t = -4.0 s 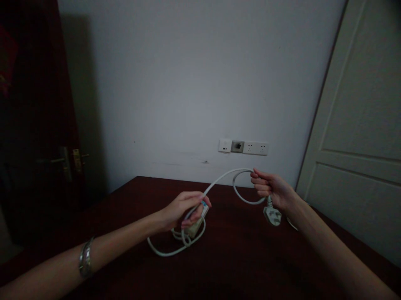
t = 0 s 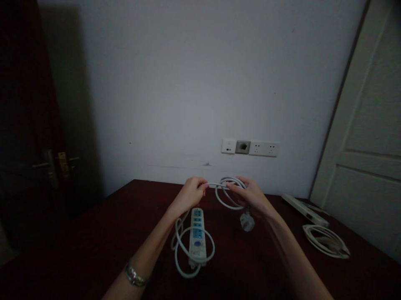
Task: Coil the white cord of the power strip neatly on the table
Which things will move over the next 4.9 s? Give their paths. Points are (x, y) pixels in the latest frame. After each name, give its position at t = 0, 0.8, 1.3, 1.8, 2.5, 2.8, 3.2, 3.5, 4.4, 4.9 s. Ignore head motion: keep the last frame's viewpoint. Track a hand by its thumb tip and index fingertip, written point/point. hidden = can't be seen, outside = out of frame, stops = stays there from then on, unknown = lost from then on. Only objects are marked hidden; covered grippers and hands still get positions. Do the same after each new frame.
left hand: (209, 186)/(208, 196) (214, 180)/(212, 178) (225, 186)/(224, 188) (217, 183)/(217, 185) (214, 183)/(214, 190) (215, 194)/(219, 198) (206, 215)/(205, 214) (202, 213)/(202, 211) (169, 218)/(184, 224) (189, 217)/(188, 217)
right hand: (228, 183)/(229, 186) (232, 177)/(234, 189) (231, 174)/(234, 186) (225, 178)/(227, 190) (224, 177)/(225, 191) (235, 174)/(239, 185) (250, 170)/(255, 181) (285, 166)/(290, 175) (312, 178)/(320, 181) (297, 178)/(303, 180)

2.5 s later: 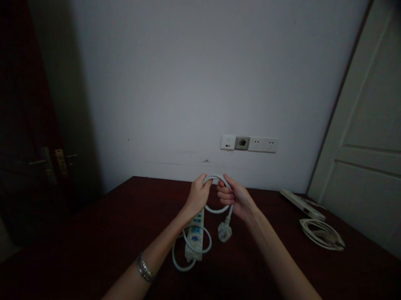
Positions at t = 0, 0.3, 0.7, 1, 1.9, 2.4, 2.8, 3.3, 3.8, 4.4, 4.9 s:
white power strip with blue sockets and cord: (195, 231) (194, 230) (194, 232) (194, 232) (194, 232) (195, 231) (194, 233) (194, 232) (193, 234) (195, 235) (191, 244)
left hand: (212, 179)/(212, 185) (212, 190)/(217, 194) (204, 210)/(203, 210) (200, 208)/(200, 207) (167, 213)/(181, 219) (186, 212)/(185, 212) (176, 193)/(179, 197) (172, 254)/(161, 276) (191, 203)/(194, 221) (212, 192)/(214, 196) (207, 233)/(213, 225)
right hand: (221, 173)/(223, 186) (232, 169)/(236, 180) (248, 165)/(252, 176) (283, 161)/(287, 170) (310, 173)/(318, 176) (295, 173)/(300, 175) (296, 175)/(301, 177) (282, 179)/(289, 180) (279, 173)/(284, 177) (265, 167)/(270, 174) (262, 169)/(260, 165)

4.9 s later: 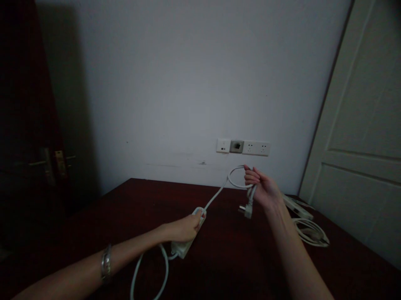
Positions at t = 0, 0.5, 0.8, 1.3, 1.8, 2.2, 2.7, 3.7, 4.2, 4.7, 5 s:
white power strip with blue sockets and cord: (187, 240) (180, 251) (185, 237) (180, 239) (186, 234) (186, 233) (189, 233) (187, 237) (177, 252) (190, 233) (190, 232)
left hand: (202, 231)/(207, 223) (220, 236)/(221, 235) (218, 206)/(226, 207) (201, 230)/(204, 232) (223, 201)/(228, 175) (218, 182)/(217, 184) (213, 166)/(215, 180) (196, 220)/(198, 226) (205, 245)/(206, 244) (220, 198)/(220, 200) (216, 187)/(210, 185)
right hand: (252, 170)/(251, 166) (221, 187)/(218, 188) (218, 201)/(214, 200) (237, 177)/(232, 176) (235, 181)/(233, 188) (231, 176)/(234, 184) (228, 170)/(236, 184) (253, 170)/(261, 179) (225, 175)/(232, 185) (214, 185)/(218, 198) (217, 181)/(217, 198)

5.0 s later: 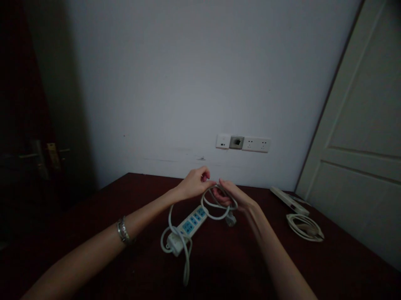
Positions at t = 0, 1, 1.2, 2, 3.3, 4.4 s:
white power strip with blue sockets and cord: (189, 227) (198, 228) (197, 228) (196, 229) (194, 229) (197, 240)
left hand: (216, 183)/(210, 181) (210, 178)/(211, 182) (210, 176)/(211, 183) (208, 179)/(211, 184) (208, 171)/(201, 186) (196, 246)/(212, 238)
right hand: (217, 177)/(216, 194) (223, 171)/(226, 180) (220, 171)/(222, 180) (220, 170)/(226, 183) (214, 172)/(215, 186) (243, 151)/(256, 163)

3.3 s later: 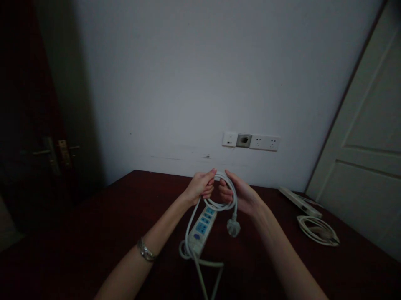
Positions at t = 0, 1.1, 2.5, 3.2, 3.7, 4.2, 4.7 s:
white power strip with blue sockets and cord: (202, 228) (206, 239) (178, 201) (183, 207) (180, 210) (184, 215) (188, 212)
left hand: (217, 170)/(209, 185) (203, 245)/(220, 237) (175, 205)/(187, 202) (186, 205)/(191, 206) (203, 170)/(204, 161) (223, 189)/(231, 176) (218, 166)/(210, 176)
right hand: (223, 171)/(225, 185) (256, 148)/(271, 161) (343, 141)/(371, 157) (265, 159)/(282, 172) (248, 165)/(263, 178) (239, 163)/(250, 181) (230, 167)/(239, 181)

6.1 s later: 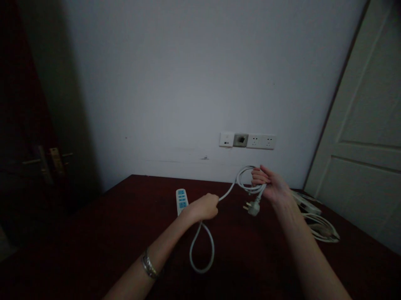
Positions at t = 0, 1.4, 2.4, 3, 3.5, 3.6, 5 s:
white power strip with blue sockets and cord: (182, 203) (183, 214) (191, 215) (189, 216) (192, 215) (193, 215) (200, 203)
left hand: (216, 209)/(218, 213) (207, 215)/(211, 179) (214, 183)/(210, 187) (206, 197)/(209, 198) (208, 180)/(218, 194) (208, 180)/(217, 194) (218, 221)/(222, 231)
right hand: (256, 169)/(263, 171) (215, 184)/(220, 197) (222, 179)/(217, 186) (213, 178)/(221, 196) (232, 171)/(239, 185) (234, 171)/(242, 184) (240, 175)/(249, 185)

